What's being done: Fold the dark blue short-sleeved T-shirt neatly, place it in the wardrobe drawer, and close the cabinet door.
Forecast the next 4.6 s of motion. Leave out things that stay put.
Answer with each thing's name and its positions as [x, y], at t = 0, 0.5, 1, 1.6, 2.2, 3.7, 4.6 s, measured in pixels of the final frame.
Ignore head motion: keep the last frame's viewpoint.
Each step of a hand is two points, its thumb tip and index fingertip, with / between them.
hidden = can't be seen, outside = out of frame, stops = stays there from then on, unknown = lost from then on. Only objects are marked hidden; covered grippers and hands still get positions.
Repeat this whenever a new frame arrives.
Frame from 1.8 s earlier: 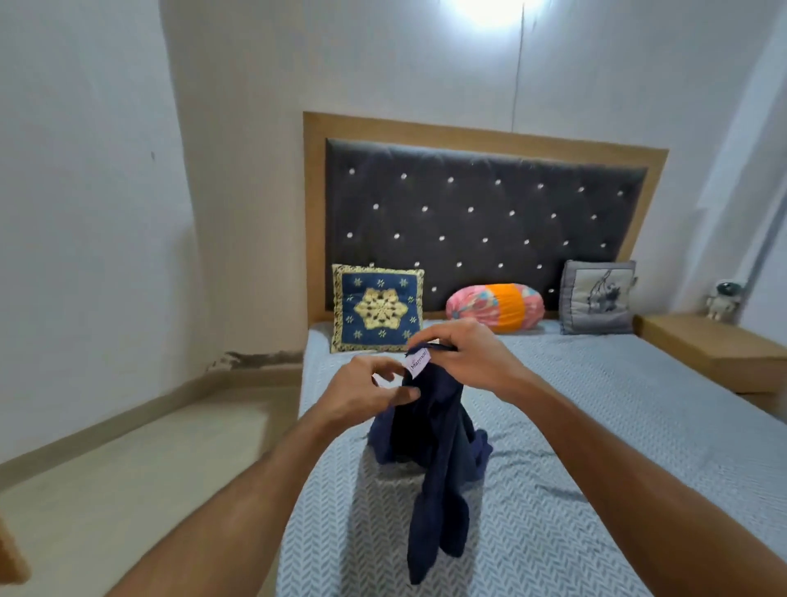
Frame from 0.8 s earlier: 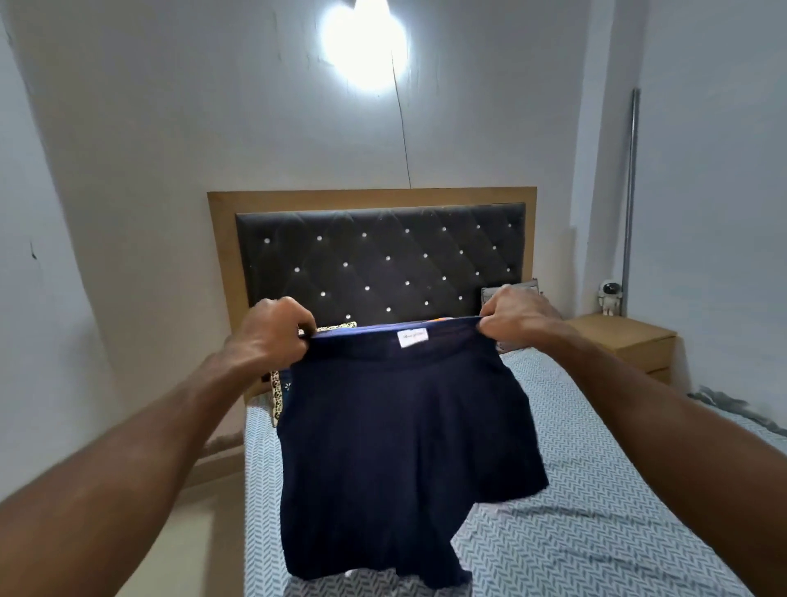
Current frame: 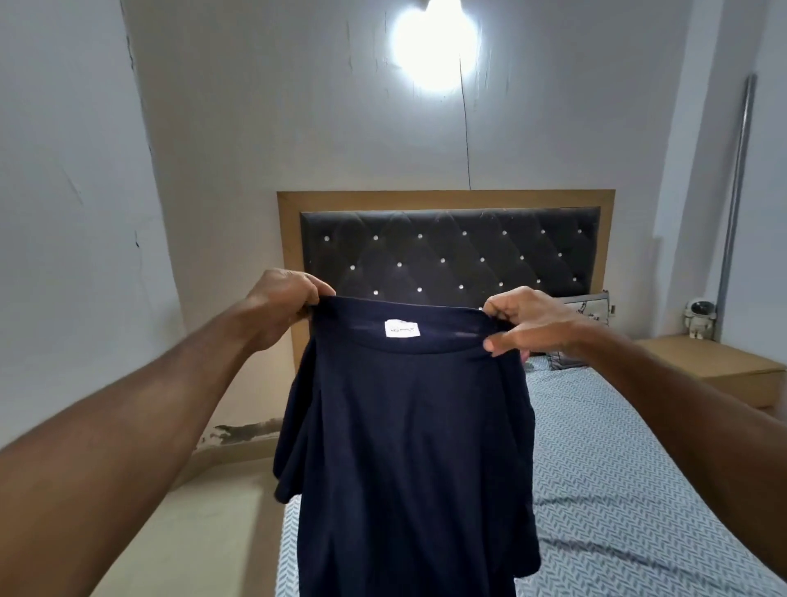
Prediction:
dark blue T-shirt: [412, 462] [465, 486] [429, 479] [450, 524] [499, 500] [453, 275] outside
left hand: [308, 305]/[331, 301] [423, 387]/[425, 364] [395, 389]/[405, 397] [301, 372]/[308, 370] [432, 457]/[436, 464] [348, 236]/[357, 224] outside
right hand: [486, 344]/[491, 338] [427, 306]/[432, 311] [435, 297]/[435, 304] [495, 383]/[500, 388] [498, 346]/[494, 355] [565, 249]/[552, 226] outside

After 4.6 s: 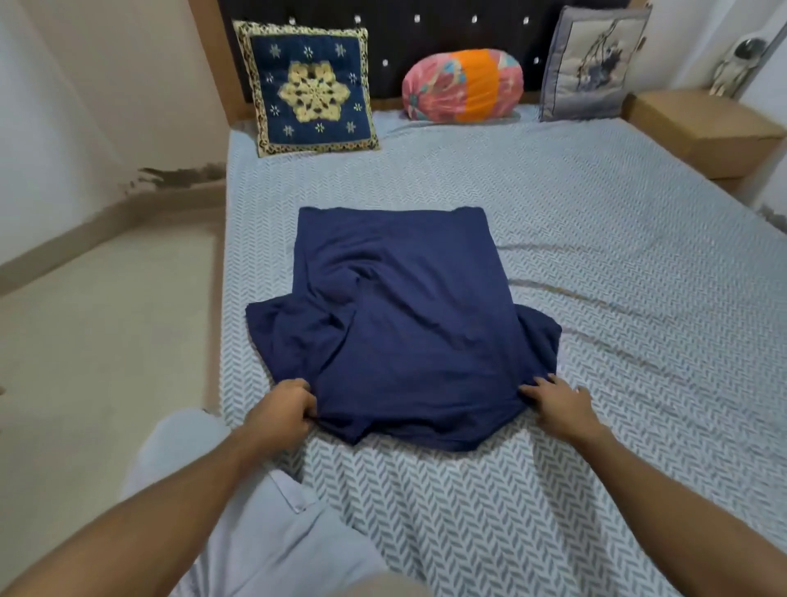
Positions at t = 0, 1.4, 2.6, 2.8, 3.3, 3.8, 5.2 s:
dark blue T-shirt: [403, 326] [407, 335] [388, 347] [399, 346] [390, 334] [394, 335] [418, 340]
left hand: [302, 424]/[307, 425] [240, 358]/[245, 352] [176, 392]/[177, 391] [205, 410]/[205, 401] [436, 391]/[443, 387] [517, 457]/[495, 439] [476, 306]/[481, 306]
right hand: [536, 412]/[520, 386] [269, 395]/[289, 382] [269, 445]/[255, 424] [262, 452]/[255, 425] [522, 366]/[533, 360] [541, 335]/[544, 337] [513, 300]/[530, 308]

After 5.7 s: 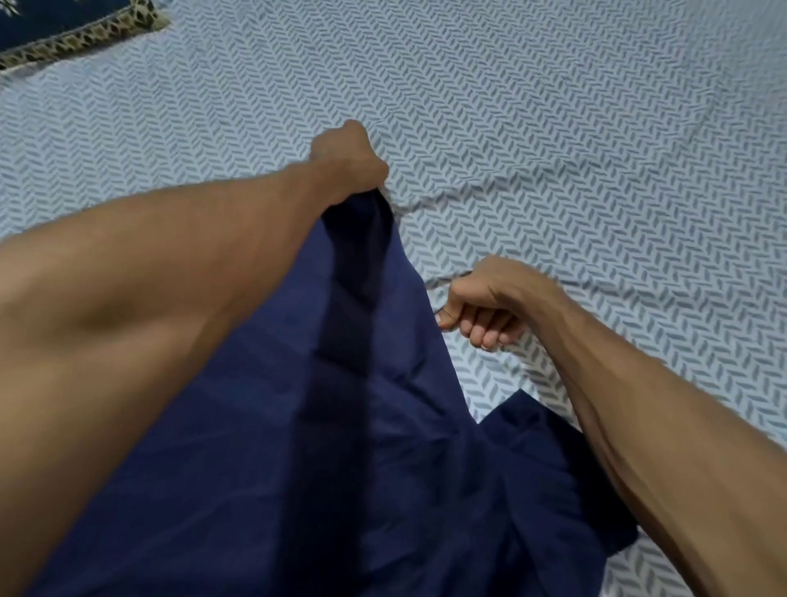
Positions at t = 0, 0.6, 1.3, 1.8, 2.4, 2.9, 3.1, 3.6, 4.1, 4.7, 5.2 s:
dark blue T-shirt: [295, 455] [317, 444] [291, 499] [257, 464] [249, 409] [255, 430] [267, 432] [241, 483] [219, 515] [303, 416] [313, 417]
left hand: [372, 172]/[360, 160] [417, 155]/[399, 153] [355, 336]/[355, 272] [69, 245]/[29, 253] [4, 228]/[22, 248] outside outside outside outside outside outside
right hand: [447, 331]/[467, 328] [460, 322]/[464, 332] [381, 239]/[406, 169] [357, 311]/[365, 268] [245, 248]/[298, 172] [189, 320]/[192, 272] [20, 543]/[20, 515] outside outside [243, 593]/[300, 573] [313, 557]/[315, 583]

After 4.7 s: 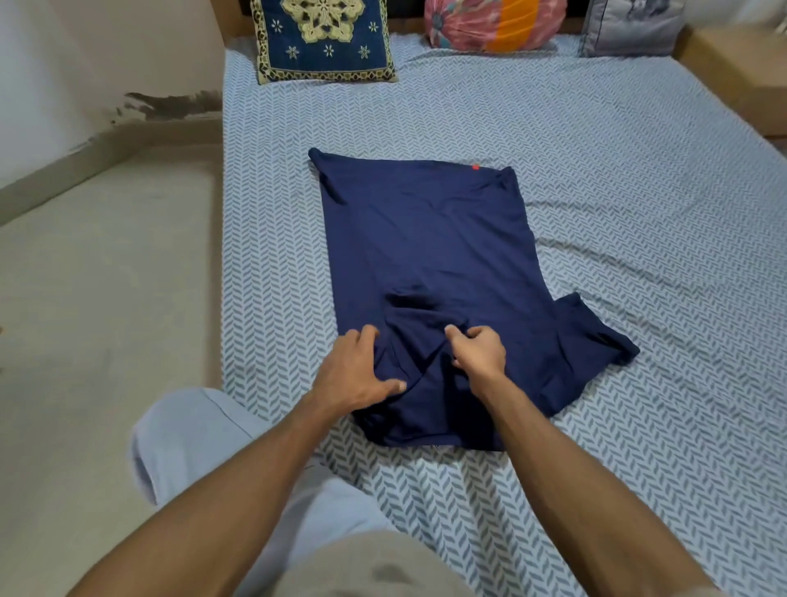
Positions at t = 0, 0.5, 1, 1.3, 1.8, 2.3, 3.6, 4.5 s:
dark blue T-shirt: [443, 295] [450, 296] [448, 296] [450, 302] [453, 300] [462, 316] [462, 315] [455, 303]
left hand: [403, 388]/[374, 344] [352, 418]/[362, 390] [421, 397]/[412, 377] [425, 390]/[413, 381] [360, 312]/[358, 310] [353, 178]/[344, 191] [363, 311]/[349, 300] [360, 424]/[355, 388]
right hand: [446, 325]/[459, 340] [472, 328]/[477, 333] [437, 302]/[449, 298] [441, 298]/[448, 292] [384, 269]/[393, 273] [394, 276]/[399, 277] [404, 274]/[412, 285] [457, 348]/[483, 342]

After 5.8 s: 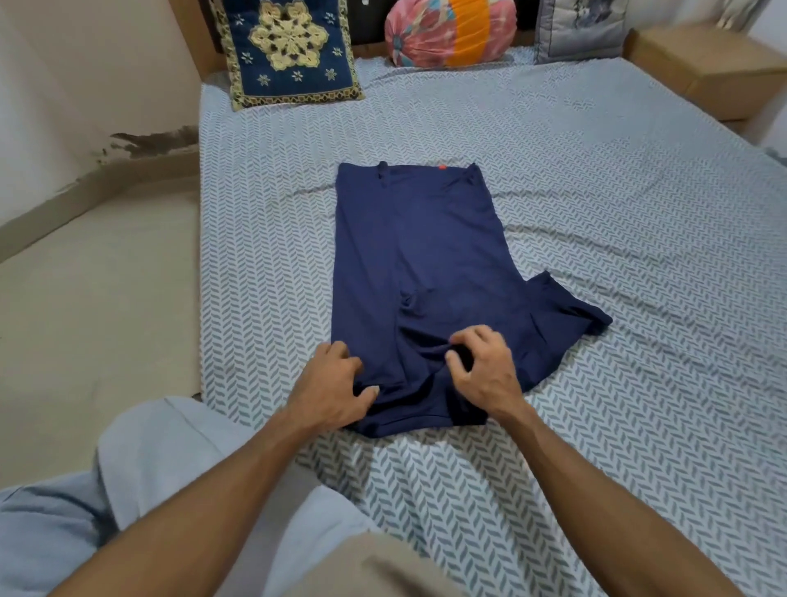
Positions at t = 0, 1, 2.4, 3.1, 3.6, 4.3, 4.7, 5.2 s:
dark blue T-shirt: [428, 293] [420, 294] [393, 292] [387, 292] [392, 292] [386, 281] stops
left hand: [376, 389]/[353, 382] [429, 394]/[427, 345] [376, 332]/[360, 347] [361, 344]/[337, 347] [390, 246]/[388, 241] [412, 170]/[417, 174] [425, 175]/[424, 177] [388, 172]/[381, 168]
right hand: [450, 352]/[452, 344] [570, 282]/[573, 288] [433, 343]/[442, 326] [386, 286]/[391, 279] [409, 285]/[419, 290] stops

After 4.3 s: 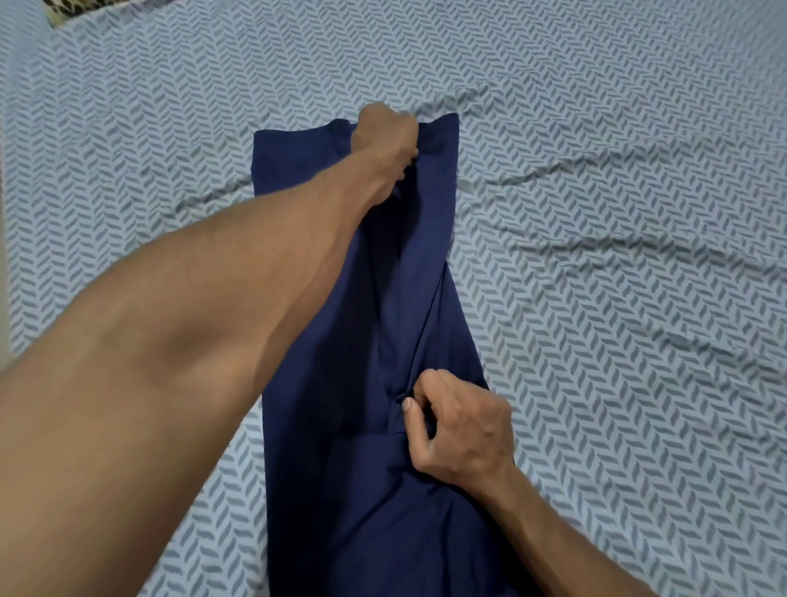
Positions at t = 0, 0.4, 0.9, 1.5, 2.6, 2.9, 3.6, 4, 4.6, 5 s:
dark blue T-shirt: [366, 382] [369, 382] [372, 385] [378, 418] [382, 492] [378, 497] [378, 514] [378, 426] [378, 362] [382, 342]
left hand: [398, 135]/[407, 142] [424, 150]/[421, 149] [352, 142]/[340, 134] [357, 479]/[314, 475] outside outside outside [265, 406]/[262, 421] [277, 144]/[262, 167] [273, 126]/[263, 139]
right hand: [413, 398]/[427, 409] [411, 397]/[427, 409] [412, 399]/[427, 410] [407, 400]/[424, 411] outside/[554, 583] outside/[580, 565] outside [464, 341]/[482, 329] [401, 134]/[424, 148] [410, 105]/[420, 121]

